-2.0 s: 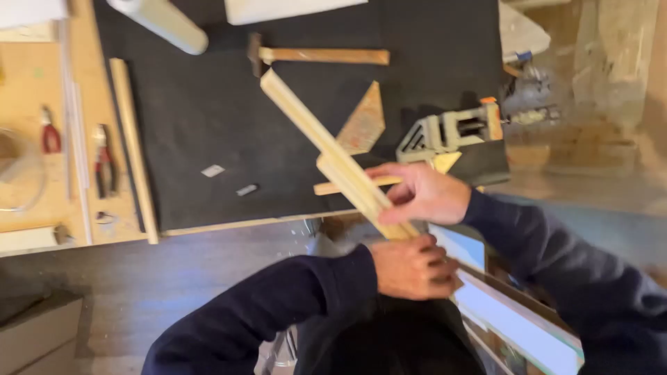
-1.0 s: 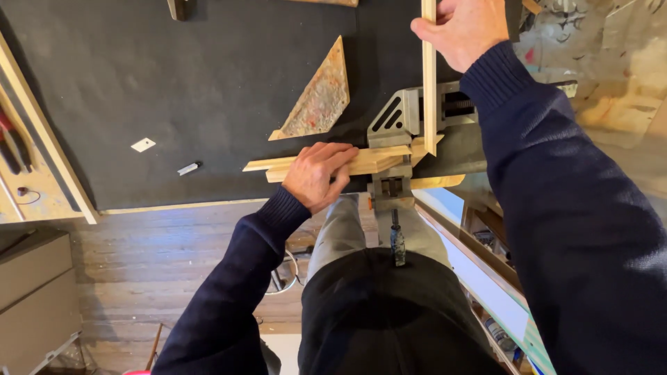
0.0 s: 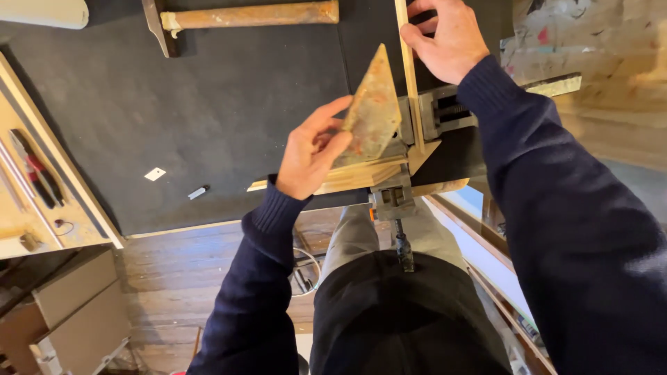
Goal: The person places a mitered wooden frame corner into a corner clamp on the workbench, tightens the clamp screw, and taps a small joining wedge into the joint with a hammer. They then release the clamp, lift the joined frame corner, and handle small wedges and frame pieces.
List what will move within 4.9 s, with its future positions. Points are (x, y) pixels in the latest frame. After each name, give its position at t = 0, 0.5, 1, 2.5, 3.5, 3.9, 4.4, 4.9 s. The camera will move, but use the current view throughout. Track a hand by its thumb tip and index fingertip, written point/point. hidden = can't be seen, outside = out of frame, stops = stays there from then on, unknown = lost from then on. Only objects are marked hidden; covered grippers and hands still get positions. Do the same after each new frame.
long thin mitered wooden strip: (407, 57) (405, 47) (401, 40) (390, 40) stops
short thin mitered wooden strip: (339, 170) (339, 170) (339, 170) (314, 168) (286, 172) (317, 163) (314, 164) (287, 168)
thick wooden molding offcut: (346, 180) (346, 180) (346, 180) (335, 177) (361, 166) (355, 169) (352, 170) (357, 165)
left hand: (347, 136)/(345, 101) (361, 140)/(364, 103) (363, 140)/(364, 104) (305, 195)/(315, 178) (345, 190)/(363, 169) (301, 165)/(309, 154) (300, 167)/(314, 157) (367, 179)/(376, 164)
right hand: (404, 30)/(411, 13) (397, 25)/(396, 12) (392, 25)/(392, 13) (392, 131)/(382, 91) (391, 164)/(378, 132) (394, 167)/(383, 129) (391, 171)/(381, 126) (397, 172)/(381, 125)

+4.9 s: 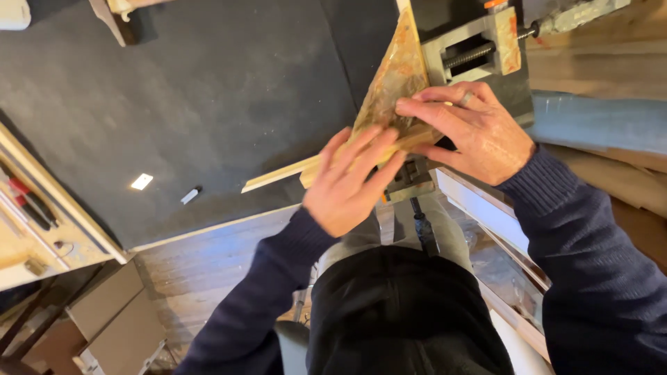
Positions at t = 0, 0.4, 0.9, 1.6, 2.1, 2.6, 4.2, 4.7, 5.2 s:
long thin mitered wooden strip: (404, 6) (404, 6) (404, 6) (404, 6) (404, 6) (404, 6) outside outside outside
thick wooden molding offcut: (375, 154) (391, 147) (390, 150) (387, 148) (386, 147) (384, 149) (346, 170) stops
paint-stained triangular plate: (394, 85) (396, 86) (399, 86) (400, 87) (398, 84) (393, 88) (405, 64) stops
dark clamp screw handle: (584, 12) (584, 12) (584, 12) (584, 12) (584, 12) (584, 12) (584, 12) (584, 12) (575, 44)
left hand: (390, 169)/(399, 151) (386, 168)/(401, 151) (382, 169)/(403, 150) (384, 167)/(401, 152) (383, 172)/(402, 152) (383, 171)/(400, 153) (432, 159)/(439, 116) (430, 155)/(438, 117) (423, 154)/(429, 115)
right hand: (423, 157)/(400, 106) (425, 228)/(445, 204) (423, 235)/(420, 224) (416, 237)/(413, 226) (422, 238)/(415, 236) (424, 240)/(412, 231) outside outside (581, 55)/(576, 35)

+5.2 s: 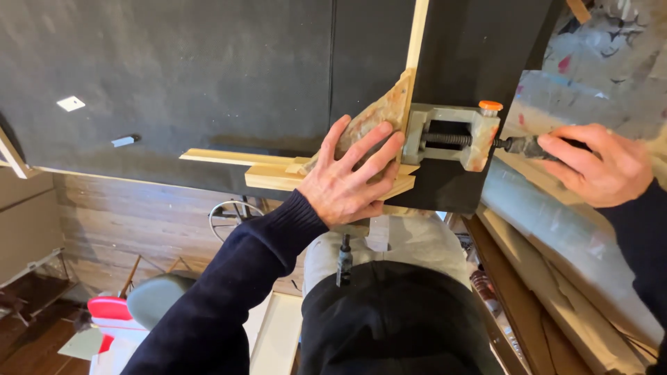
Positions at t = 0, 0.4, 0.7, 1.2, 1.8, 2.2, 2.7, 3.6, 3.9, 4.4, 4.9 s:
short thin mitered wooden strip: (271, 160) (271, 160) (271, 160) (271, 160) (271, 160) (271, 160) (271, 160) (271, 160) (271, 160) (271, 160) (286, 169)
thick wooden molding offcut: (297, 180) (297, 180) (297, 180) (297, 180) (297, 180) (297, 180) (297, 180) (297, 180) (297, 180) (353, 176) (317, 184)
dark clamp screw handle: (344, 266) (344, 266) (344, 266) (344, 266) (344, 266) (344, 266) (344, 266) (341, 251) (340, 254) (341, 265) (342, 277)
dark clamp screw handle: (542, 148) (542, 152) (539, 147) (542, 149) (535, 147) (519, 140) (512, 129) (503, 137) (503, 137) hidden hidden
left hand: (374, 196)/(391, 165) (372, 199)/(390, 166) (373, 205)/(390, 169) (373, 203)/(388, 170) (373, 201)/(388, 168) (373, 199)/(387, 168) (369, 198)/(382, 167) (358, 190)/(380, 158) (360, 189)/(382, 159) (352, 196)/(388, 164) (260, 168)/(277, 158)
right hand: (544, 157)/(547, 139) (531, 169)/(550, 133) (560, 145)/(548, 133) (544, 162)/(549, 129) (529, 159)/(536, 130) (510, 151)/(526, 142) (505, 149)/(533, 142) (330, 244)/(332, 244) (337, 252)/(337, 243) (317, 206)/(388, 198) (320, 204)/(388, 200)

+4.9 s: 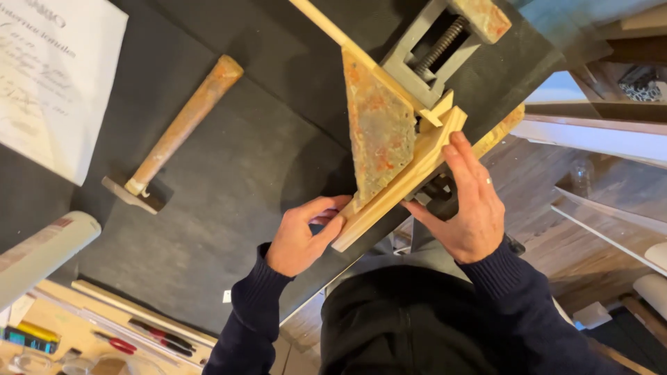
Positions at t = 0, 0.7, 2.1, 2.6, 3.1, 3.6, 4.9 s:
thick wooden molding offcut: (399, 185) (391, 193) (393, 190) (377, 189) stops
left hand: (340, 217)/(347, 198) (347, 210)/(354, 192) (350, 204)/(353, 190) (346, 205)/(348, 190) stops
right hand: (409, 200)/(453, 143) (411, 194)/(436, 151) (412, 194)/(438, 153) (440, 187)/(462, 146) (437, 128)/(449, 117) (434, 132)/(444, 125) (443, 132)/(453, 110)

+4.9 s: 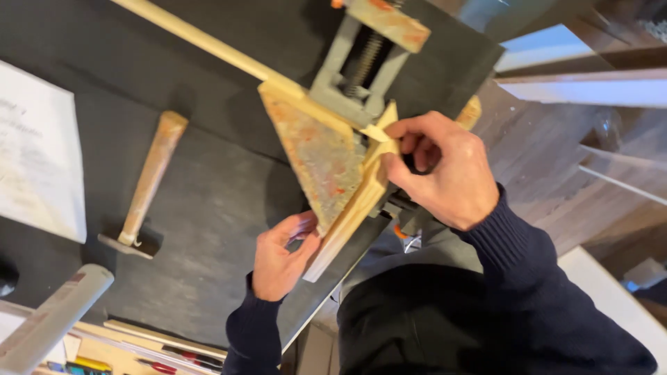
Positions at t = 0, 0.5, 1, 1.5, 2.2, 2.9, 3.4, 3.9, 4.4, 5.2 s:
short thin mitered wooden strip: (333, 222) (323, 221) (326, 229) (321, 226) (316, 225) (319, 217) (301, 236) (330, 231) stops
dark clamp screw handle: hidden hidden (463, 245) (463, 239) (453, 246) (449, 227) (452, 221) (461, 275) (469, 252) (478, 229)
dark clamp screw handle: hidden hidden hidden hidden hidden hidden hidden (429, 20) (429, 20) outside
left hand: (317, 235)/(317, 215) (313, 231)/(314, 211) (308, 235)/(310, 220) (303, 236)/(307, 221) (291, 232)/(296, 215) (294, 226)/(300, 208) (297, 234)/(298, 212) (328, 291)/(318, 287) (486, 256)/(456, 237) (492, 207)/(499, 225)
right hand: (390, 156)/(397, 132) (408, 167)/(422, 155) (445, 251)/(454, 226) (469, 231)/(454, 223) (458, 225)/(433, 243) (428, 226)/(448, 224) (441, 232)/(462, 236) (443, 216)/(420, 180) (473, 177)/(453, 170) outside

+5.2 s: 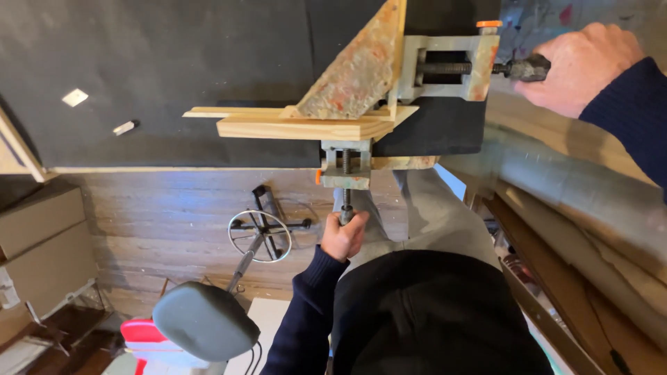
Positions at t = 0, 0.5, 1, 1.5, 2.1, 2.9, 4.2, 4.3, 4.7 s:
dark clamp screw handle: (346, 219) (368, 207) (336, 219) (336, 219) (336, 219) (336, 219) hidden hidden hidden
dark clamp screw handle: (534, 69) (550, 47) hidden hidden (431, 88) stops
small strip of metal joining wedges: (124, 128) (124, 128) (120, 116) (112, 200) (97, 256) (41, 313) (37, 181) (37, 173) (37, 173)
tiny metal joining wedge: hidden hidden hidden hidden hidden hidden (193, 216) (182, 223) (136, 255)
left hand: (365, 214)/(358, 228) (376, 211)/(375, 222) (132, 123)/(113, 103) (137, 203)/(139, 188) (136, 250)/(144, 234) (115, 298)/(131, 287) (126, 143)/(102, 128) (116, 186)/(82, 179) (98, 289)/(57, 289)
right hand: (525, 86)/(542, 63) (542, 69)/(554, 68) (433, 172)/(440, 169) (193, 244)/(214, 263) (216, 248)/(223, 253) (145, 284)/(120, 278) (196, 216)/(197, 217) (185, 223)/(188, 227) (188, 232)/(194, 247)

